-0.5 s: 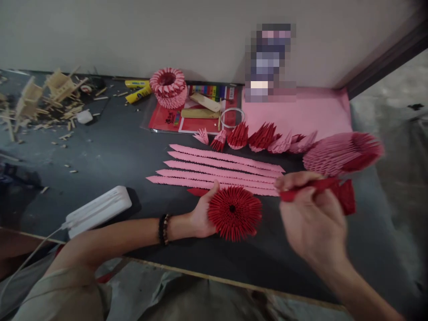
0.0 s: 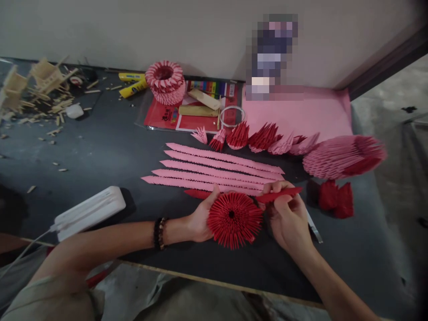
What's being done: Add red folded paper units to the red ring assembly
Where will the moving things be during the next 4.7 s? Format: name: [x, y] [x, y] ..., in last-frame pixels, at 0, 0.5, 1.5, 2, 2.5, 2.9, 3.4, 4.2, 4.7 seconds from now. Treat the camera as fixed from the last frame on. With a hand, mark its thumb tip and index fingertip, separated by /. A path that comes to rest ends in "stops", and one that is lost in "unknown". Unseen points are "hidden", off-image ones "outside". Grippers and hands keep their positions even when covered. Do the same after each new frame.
red origami ring assembly: [234, 218] [234, 217] [233, 220] [234, 219] [235, 219] [234, 220] [232, 210] stops
long stack of red folded paper units: [279, 194] [279, 199] [278, 206] [286, 204] [285, 209] [279, 213] [280, 211] [268, 224] [266, 223]
left hand: [219, 186]/[249, 197] [221, 181]/[251, 195] [220, 185]/[248, 196] [219, 188]/[245, 199] [223, 182]/[247, 197] [225, 185]/[255, 196] [220, 183]/[243, 186] [215, 182]/[234, 183] [217, 184]/[237, 186]
right hand: [279, 193]/[276, 194] [280, 196]/[272, 198] [261, 209]/[262, 203] [273, 204]/[276, 201] [264, 202]/[261, 204] [254, 206]/[258, 214] [257, 202]/[256, 206] [250, 219]/[259, 235] [250, 219]/[269, 235]

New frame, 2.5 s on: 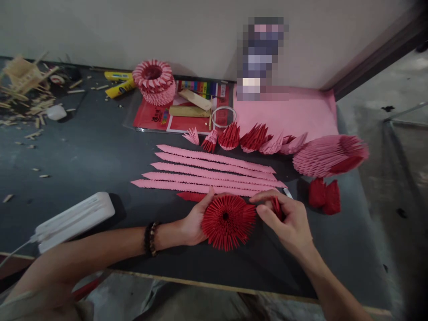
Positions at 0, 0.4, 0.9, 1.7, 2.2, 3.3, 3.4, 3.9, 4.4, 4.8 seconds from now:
red origami ring assembly: [228, 221] [227, 223] [225, 212] [221, 210] [222, 212] [227, 218] [229, 219] [229, 218] [229, 219] [232, 222]
long stack of red folded paper units: [276, 209] [271, 213] [273, 211] [261, 224] [259, 223] [274, 199] [273, 200] [265, 201] [267, 205] [274, 211]
left hand: [216, 184]/[239, 198] [218, 187]/[247, 197] [212, 185]/[235, 188] [207, 184]/[226, 185] [210, 186]/[230, 188] [217, 189]/[238, 186] [218, 190]/[238, 187] [215, 189]/[240, 186] [219, 187]/[242, 193] [222, 189]/[243, 196]
right hand: [256, 203]/[254, 205] [246, 207]/[251, 215] [249, 203]/[249, 206] [243, 220]/[252, 235] [243, 220]/[262, 235] [277, 196]/[270, 197] [275, 196]/[267, 197] [261, 204]/[257, 199] [261, 205]/[258, 202] [269, 211]/[265, 208]

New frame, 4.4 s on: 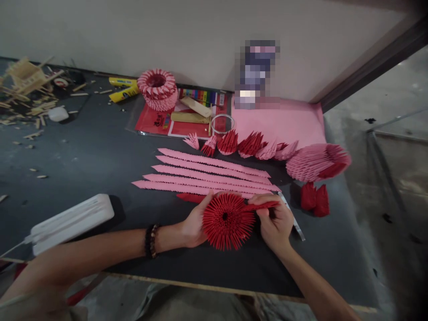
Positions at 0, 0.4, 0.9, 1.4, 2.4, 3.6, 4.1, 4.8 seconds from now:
long stack of red folded paper units: [263, 206] [269, 211] [289, 205] [275, 216] [260, 223] stops
small bunch of red folded paper units: hidden hidden [255, 213] [255, 209] [250, 208] [253, 209] [272, 217] [267, 215]
left hand: [218, 190]/[239, 195] [221, 191]/[241, 198] [216, 189]/[237, 203] [218, 187]/[238, 201] [218, 187]/[236, 200] [218, 187]/[238, 200] [216, 186]/[239, 194] [222, 189]/[239, 194]
right hand: [258, 206]/[255, 204] [265, 212]/[261, 209] [283, 207]/[280, 204] [250, 210]/[278, 223] [255, 207]/[251, 209] [260, 204]/[259, 205] [271, 203]/[256, 205] [247, 210]/[251, 217]

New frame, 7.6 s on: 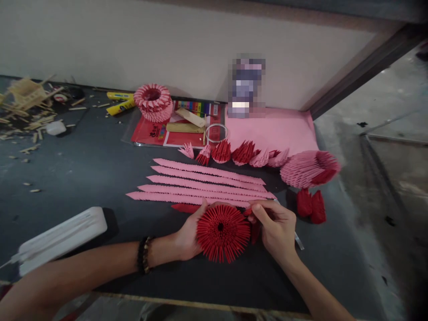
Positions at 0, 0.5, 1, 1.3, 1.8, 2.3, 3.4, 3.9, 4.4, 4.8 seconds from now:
red origami ring assembly: [223, 232] [223, 232] [224, 233] [224, 232] [223, 235] [224, 234] [227, 246] [227, 250] [225, 244] [224, 241]
small bunch of red folded paper units: [248, 212] [246, 212] [245, 214] [243, 215] [264, 224] hidden hidden hidden hidden hidden
left hand: [213, 198]/[233, 204] [214, 198]/[231, 209] [215, 200]/[234, 202] [213, 199]/[231, 208] [215, 201]/[229, 210] [213, 200]/[233, 205] [224, 212]/[244, 222] [225, 213]/[242, 229] [220, 205]/[241, 218] [220, 210]/[235, 219]
right hand: [252, 206]/[249, 206] [250, 208]/[248, 209] [246, 210]/[242, 206] [245, 215]/[241, 212] [242, 217]/[245, 218] [244, 215]/[243, 208] [233, 225]/[232, 215] [229, 232]/[227, 218] [238, 223]/[235, 216] [233, 224]/[234, 218]

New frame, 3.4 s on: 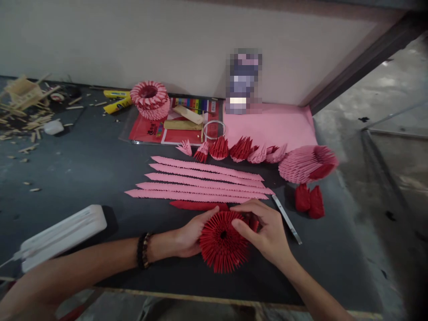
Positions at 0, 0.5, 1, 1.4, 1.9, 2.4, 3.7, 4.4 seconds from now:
red origami ring assembly: [225, 241] [225, 245] [223, 239] [222, 237] [218, 229] [221, 231] stops
left hand: [222, 208]/[241, 217] [223, 209]/[239, 225] [217, 201]/[238, 213] [218, 206]/[233, 215] [213, 196]/[235, 200] [214, 199]/[235, 194] [213, 199]/[238, 210] [215, 202]/[234, 210]
right hand: [231, 220]/[230, 211] [226, 227]/[225, 214] [236, 218]/[232, 211] [231, 219]/[232, 213] [248, 231]/[248, 221] [244, 229]/[242, 215] [249, 206]/[243, 202] [246, 209]/[243, 204]

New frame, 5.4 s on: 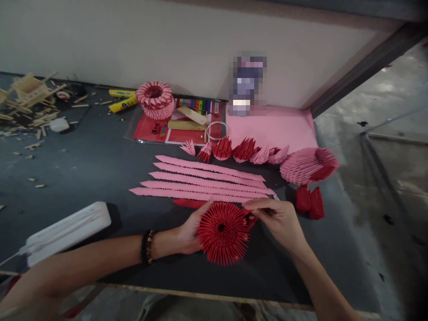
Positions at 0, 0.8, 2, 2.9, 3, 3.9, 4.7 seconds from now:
small red folded paper piece: [245, 211] [246, 211] [244, 211] [240, 214] [240, 212] [266, 204] [250, 210]
left hand: [216, 199]/[238, 213] [217, 200]/[237, 204] [219, 199]/[235, 206] [218, 201]/[232, 209] [220, 200]/[234, 209] [221, 203]/[229, 209] [218, 198]/[236, 197]
right hand: [250, 207]/[246, 207] [251, 212]/[245, 207] [249, 211]/[245, 206] [242, 214]/[242, 212] [241, 213]/[242, 211] [268, 200]/[269, 201] [261, 204]/[250, 207]

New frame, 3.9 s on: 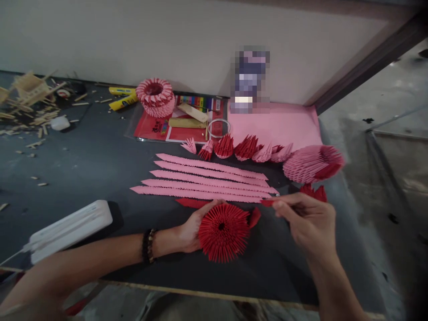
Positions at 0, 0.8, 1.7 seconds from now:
red origami ring assembly: [223, 232] [225, 228] [229, 225]
small red folded paper piece: [267, 203] [252, 209] [277, 217]
left hand: [222, 202]/[230, 208] [219, 197]/[237, 196] [217, 200]/[236, 196]
right hand: [270, 200]/[271, 201] [263, 203]/[251, 206] [273, 200]/[262, 185]

